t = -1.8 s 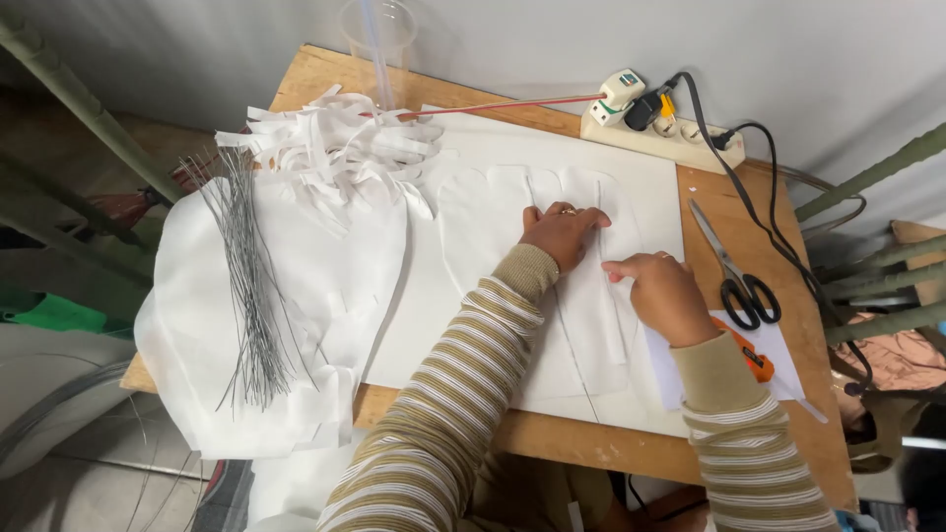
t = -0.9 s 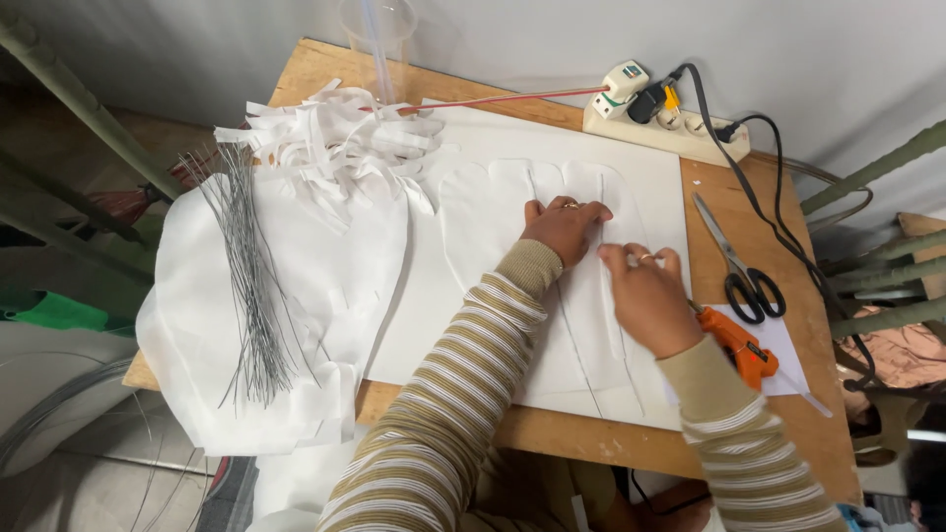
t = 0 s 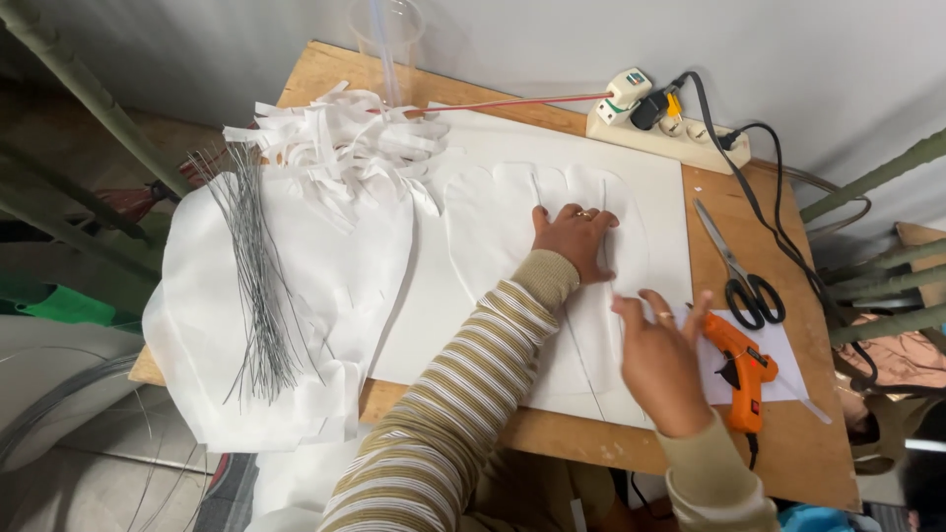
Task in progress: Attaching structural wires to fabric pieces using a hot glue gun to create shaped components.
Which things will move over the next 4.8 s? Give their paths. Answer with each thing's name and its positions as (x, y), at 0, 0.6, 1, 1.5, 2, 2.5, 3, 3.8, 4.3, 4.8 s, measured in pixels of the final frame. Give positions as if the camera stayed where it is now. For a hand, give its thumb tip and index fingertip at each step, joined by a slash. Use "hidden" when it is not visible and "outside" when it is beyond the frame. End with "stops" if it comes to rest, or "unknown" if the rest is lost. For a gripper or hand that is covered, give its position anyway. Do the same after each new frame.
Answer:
orange hot glue gun: (742, 359) (742, 359) (754, 361) (768, 357) (733, 353) (708, 330) (697, 320) (702, 324) (698, 324) (694, 321)
narrow white fabric strip: (610, 266) (610, 266) (619, 285) (621, 283) (623, 264) stops
left hand: (613, 276)/(611, 229) (609, 291)/(630, 271) (606, 321)/(627, 326) (629, 309)/(633, 308) (629, 269)/(639, 279) (627, 248)/(636, 264) (625, 245)/(630, 263) stops
right hand: (643, 333)/(620, 309) (737, 392)/(754, 411) (748, 388)/(742, 403) (768, 400)/(743, 395) (709, 398)/(707, 356) (691, 358)/(680, 342) (682, 347)/(680, 352) (687, 354)/(681, 345) (680, 356)/(674, 339) (677, 352)/(670, 336)

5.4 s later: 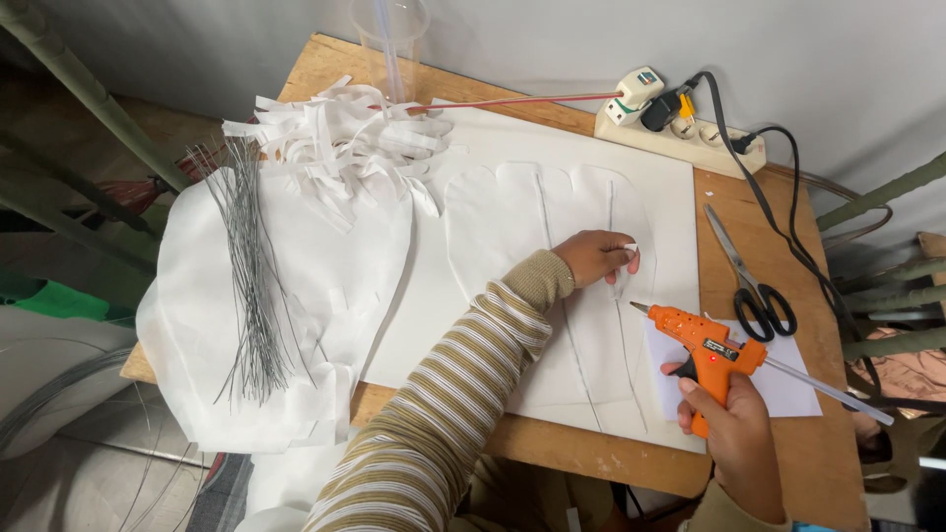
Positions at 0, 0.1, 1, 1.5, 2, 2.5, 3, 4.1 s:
right hand: (686, 380)/(682, 369) (684, 372)/(674, 370) (684, 362)/(663, 374) (686, 362)/(665, 376) (687, 359)/(669, 376) (687, 360)/(671, 381) (690, 365)/(671, 385) (690, 372)/(674, 392)

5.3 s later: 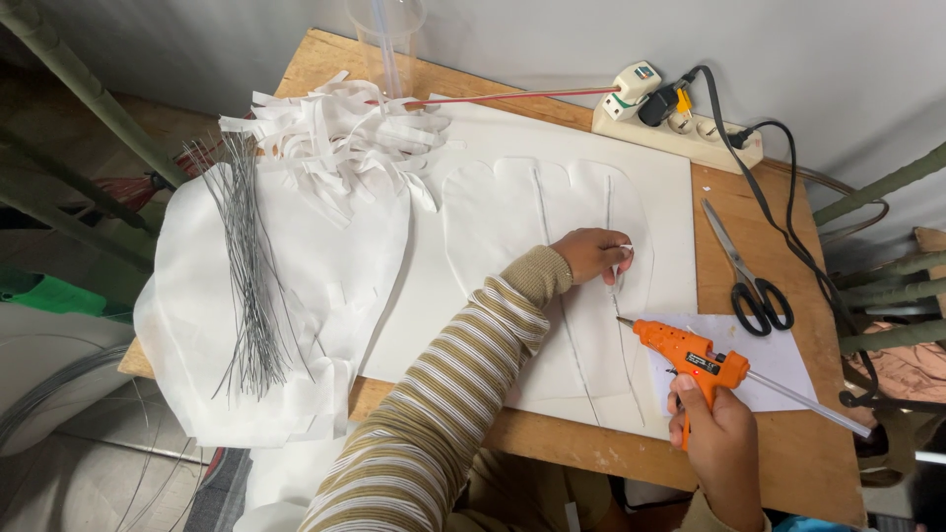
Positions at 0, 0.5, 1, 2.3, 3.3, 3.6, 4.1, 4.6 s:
orange hot glue gun: (698, 361) (700, 365) (711, 377) (747, 383) stops
narrow white fabric strip: (619, 265) (620, 265) (622, 264) (627, 265) (612, 290) stops
left hand: (625, 251)/(620, 272) (624, 252)/(620, 273) (629, 251)/(627, 269) (647, 281)/(652, 270) (611, 286)/(611, 275) (610, 286)/(608, 275) (612, 286)/(607, 275) (612, 301)/(604, 279)
right hand: (687, 374)/(670, 398) (690, 379)/(673, 406) (704, 388)/(682, 393) (633, 315)/(655, 264) (625, 343)/(618, 342) (632, 337)/(629, 338) (624, 349)/(622, 350) (624, 362)/(619, 347)

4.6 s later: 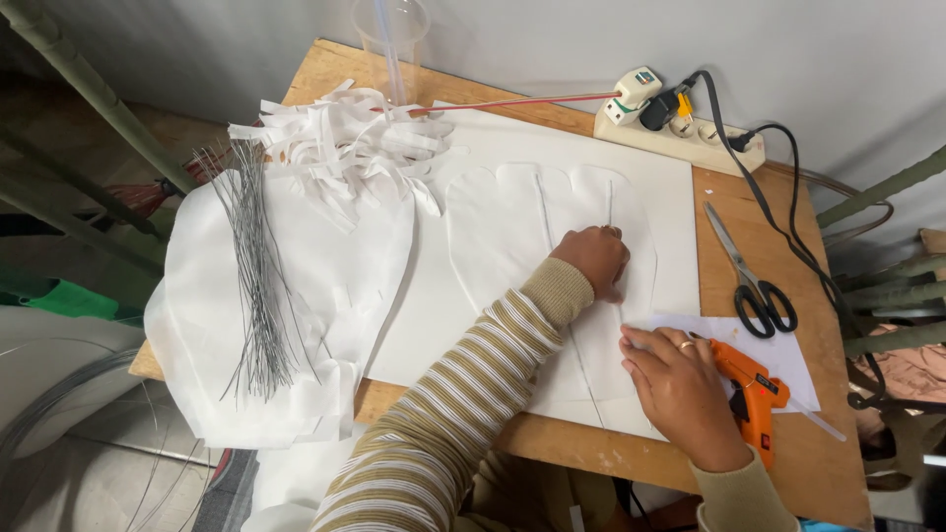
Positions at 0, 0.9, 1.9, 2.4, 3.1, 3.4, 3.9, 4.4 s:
left hand: (617, 303)/(609, 281) (611, 279)/(612, 277) (607, 284)/(615, 262) (604, 263)/(612, 253) (620, 309)/(619, 259) (619, 309)/(619, 258) (620, 322)/(615, 265) (607, 321)/(611, 283)
right hand: (630, 363)/(624, 348) (649, 348)/(620, 327) (676, 340)/(648, 301) (639, 328)/(611, 300) (662, 363)/(630, 329) (665, 377)/(636, 345) (664, 395)/(630, 359) (651, 433)/(632, 420)

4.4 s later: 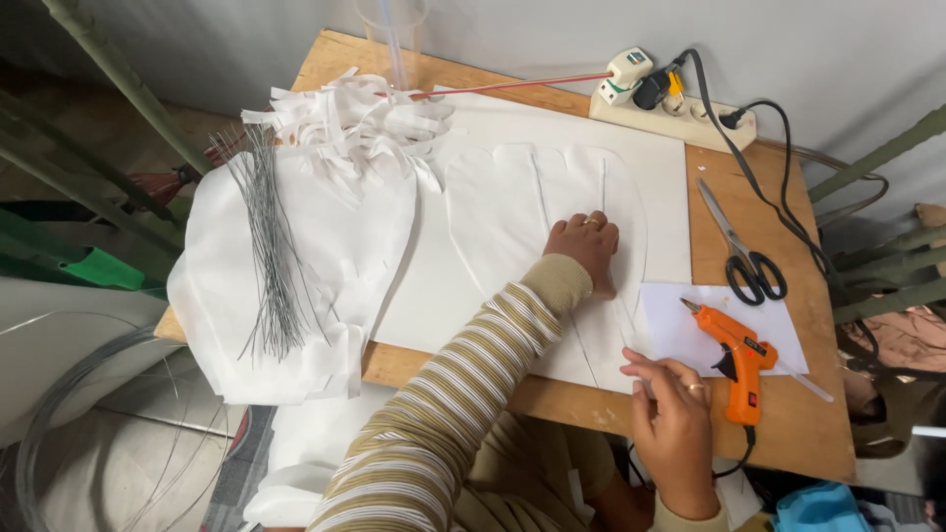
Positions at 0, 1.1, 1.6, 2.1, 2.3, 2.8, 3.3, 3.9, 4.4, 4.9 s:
orange hot glue gun: (739, 346) (739, 346) (739, 346) (739, 346) (739, 346) (739, 346) (739, 346) (748, 345) (727, 339) (703, 333)
left hand: (602, 291)/(606, 254) (611, 331)/(621, 309) (618, 334)/(620, 307) (626, 323)/(634, 301) (637, 339)/(629, 311) (633, 313)/(621, 317) (614, 293)/(611, 291) (612, 283)/(610, 284) (610, 280)/(607, 281) (609, 280)/(606, 278)
right hand: (641, 387)/(623, 375) (643, 390)/(634, 386) (625, 395)/(617, 383) (639, 388)/(634, 373) (640, 387)/(635, 372) (640, 387)/(634, 373) (756, 393)/(788, 399) (760, 377)/(750, 377) (713, 392)/(705, 346) (694, 359)/(681, 353)

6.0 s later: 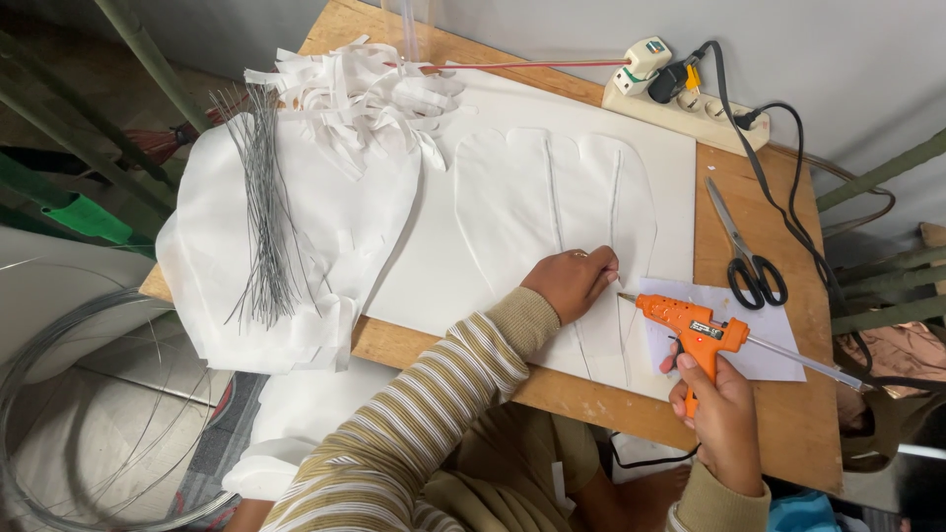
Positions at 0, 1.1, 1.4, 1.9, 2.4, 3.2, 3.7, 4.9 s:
orange hot glue gun: (698, 330) (700, 339) (698, 337) (697, 343) (699, 348) (740, 351) (734, 346) (738, 355)
right hand: (684, 355)/(670, 350) (688, 366)/(671, 363) (685, 362)/(670, 361) (685, 370)/(671, 368) (688, 375)/(672, 373) (733, 372)/(718, 404) (767, 363)/(780, 354) (633, 325)/(628, 323)

